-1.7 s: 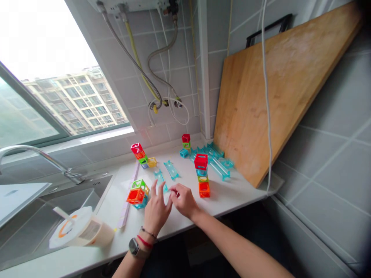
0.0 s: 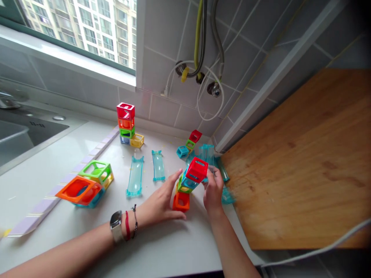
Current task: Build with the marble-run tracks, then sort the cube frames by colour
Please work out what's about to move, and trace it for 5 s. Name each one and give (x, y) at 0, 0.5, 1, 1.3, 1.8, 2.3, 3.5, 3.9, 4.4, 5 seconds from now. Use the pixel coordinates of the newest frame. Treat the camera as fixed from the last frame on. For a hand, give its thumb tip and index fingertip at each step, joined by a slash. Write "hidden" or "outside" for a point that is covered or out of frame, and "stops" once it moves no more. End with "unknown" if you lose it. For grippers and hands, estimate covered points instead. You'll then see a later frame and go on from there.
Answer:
red-topped cube tower with orange base: (188, 181) (176, 158) (176, 154) stops
straight teal track: (208, 161) (206, 163) (178, 182) (166, 194) (179, 206) (178, 198) stops
straight teal track: hidden hidden hidden (188, 171) (182, 179) (179, 189) stops
curved teal track: hidden hidden hidden hidden (198, 163) (198, 163) (177, 184) (164, 183) (148, 160) (147, 169)
curved teal track: hidden hidden hidden hidden hidden hidden (190, 179) (193, 166) (176, 183) (181, 177)
left hand: (185, 216)/(182, 169) (169, 177)/(167, 156) (178, 184)/(172, 168) (173, 185)/(173, 178) (178, 213)/(187, 213) (180, 209)/(187, 209) (185, 196)/(186, 188) (178, 188)/(175, 179) (144, 167)/(158, 156) (162, 177)/(168, 149)
right hand: (209, 170)/(208, 168) (206, 170)/(207, 167) (182, 192)/(184, 171) (190, 186)/(189, 171) (186, 183)/(183, 172) (191, 177)/(190, 170) (208, 178)/(207, 172) (203, 178)/(201, 173) (183, 192)/(182, 188) (189, 174)/(189, 169)

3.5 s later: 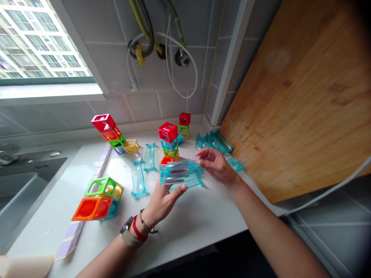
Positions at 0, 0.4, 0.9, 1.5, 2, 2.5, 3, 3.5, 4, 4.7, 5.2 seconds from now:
curved teal track: (180, 173) (166, 177) (148, 161) (149, 169) stops
curved teal track: (184, 164) (183, 151) (173, 173) (179, 165) (179, 165) (179, 165) (179, 165) (179, 165) (179, 165) hidden hidden
curved teal track: (203, 143) (203, 143) (203, 143) (203, 143) (203, 143) (196, 144) (192, 142) (163, 179) (145, 170) (148, 157) (150, 159)
curved teal track: hidden hidden hidden hidden hidden hidden hidden (178, 169) (185, 158) (183, 168) (183, 165)
left hand: (187, 182)/(187, 174) (175, 177)/(171, 170) (143, 169)/(153, 154) (163, 171)/(156, 144) (179, 185)/(186, 183) (185, 186)/(187, 188) (184, 181)/(185, 175) (189, 189)/(183, 170) (162, 167)/(157, 160) (159, 167)/(153, 150) (177, 183)/(182, 179)
right hand: (204, 157)/(202, 151) (199, 159)/(198, 155) (184, 178)/(184, 175) (187, 160)/(187, 155) (199, 156)/(197, 150) (201, 152)/(200, 146) (209, 145)/(212, 142) (188, 178)/(188, 173) (194, 164)/(195, 161) (187, 163)/(186, 162) (206, 147)/(205, 146)

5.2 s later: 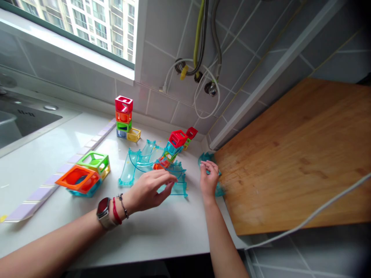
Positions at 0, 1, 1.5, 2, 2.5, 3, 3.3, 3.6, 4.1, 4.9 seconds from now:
curved teal track: (204, 160) (198, 156) (169, 179) (172, 194) (172, 197) (171, 174) (147, 150) (151, 152) (147, 153) (147, 153)
curved teal track: hidden hidden (181, 177) (193, 156) (186, 159) stops
left hand: (170, 185)/(177, 183) (176, 191)/(180, 183) (176, 187)/(172, 184) (171, 192)/(182, 187) (172, 190)/(182, 188) (165, 178)/(174, 167) (140, 156)/(152, 141) (137, 158)/(155, 147) (163, 179)/(173, 182) (168, 184)/(176, 188)
right hand: (203, 164)/(201, 163) (203, 164)/(208, 164) (184, 188)/(189, 184) (196, 165)/(197, 163) (187, 166)/(185, 163) (190, 166)/(188, 164) (188, 168)/(185, 166) (186, 170)/(183, 167) (202, 166)/(202, 162) (206, 164)/(212, 158)

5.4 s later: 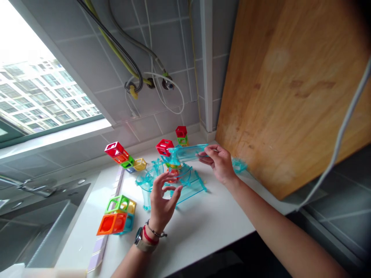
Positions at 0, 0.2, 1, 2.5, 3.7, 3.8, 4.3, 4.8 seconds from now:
long teal track: (188, 154) (169, 194) (135, 174) (141, 179) hidden hidden hidden hidden
small teal ring piece: (239, 165) (239, 165) (239, 165) (239, 165) (189, 153) (189, 154) (180, 136) (152, 147)
left hand: (180, 188)/(168, 174) (181, 188)/(174, 177) (147, 174)/(133, 164) (194, 205)/(197, 208) stops
right hand: (205, 150)/(206, 151) (187, 182)/(185, 174) (200, 155)/(202, 154) (199, 159)/(197, 160) (180, 157)/(186, 151) (178, 156)/(184, 150) (177, 138)/(182, 132) (176, 153)/(175, 151)

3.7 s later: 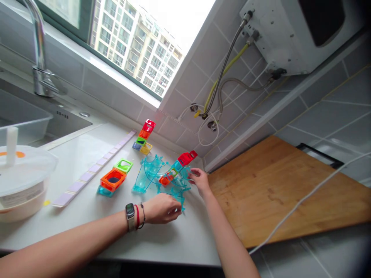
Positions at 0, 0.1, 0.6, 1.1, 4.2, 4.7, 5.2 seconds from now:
small teal ring piece: (192, 175) (191, 175) (200, 160) (183, 151) hidden hidden hidden
long lilac striped box: (97, 168) (97, 168) (97, 168) (97, 168) (113, 146) (121, 144) outside
left hand: (178, 212)/(174, 216) (178, 212)/(174, 216) (178, 212)/(175, 216) (178, 212)/(176, 216) (127, 149)/(122, 142) (142, 137)/(134, 131) outside
right hand: (189, 172)/(191, 171) (187, 170)/(190, 169) (202, 161)/(203, 159) (196, 170)/(194, 167) (195, 201)/(192, 199) (197, 200)/(197, 199) outside/(236, 249)

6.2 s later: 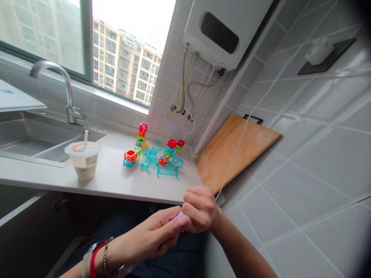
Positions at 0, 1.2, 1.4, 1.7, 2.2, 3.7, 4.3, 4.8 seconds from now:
long lilac striped box: (157, 240) (147, 237) (150, 234) (163, 214) (137, 247) (147, 250) (162, 213) (163, 223)
left hand: (186, 219)/(183, 232) (178, 212)/(174, 222) (177, 214)/(175, 221) (171, 212)/(172, 214) (170, 221)/(168, 230) (164, 220)/(159, 251) (169, 212)/(168, 220) (174, 227)/(163, 236)
right hand: (179, 221)/(191, 221) (169, 198)/(179, 212) (171, 198)/(177, 212) (167, 199)/(177, 208) (163, 215)/(170, 214) (174, 214)/(161, 228) (163, 203)/(157, 202) (170, 220)/(174, 215)

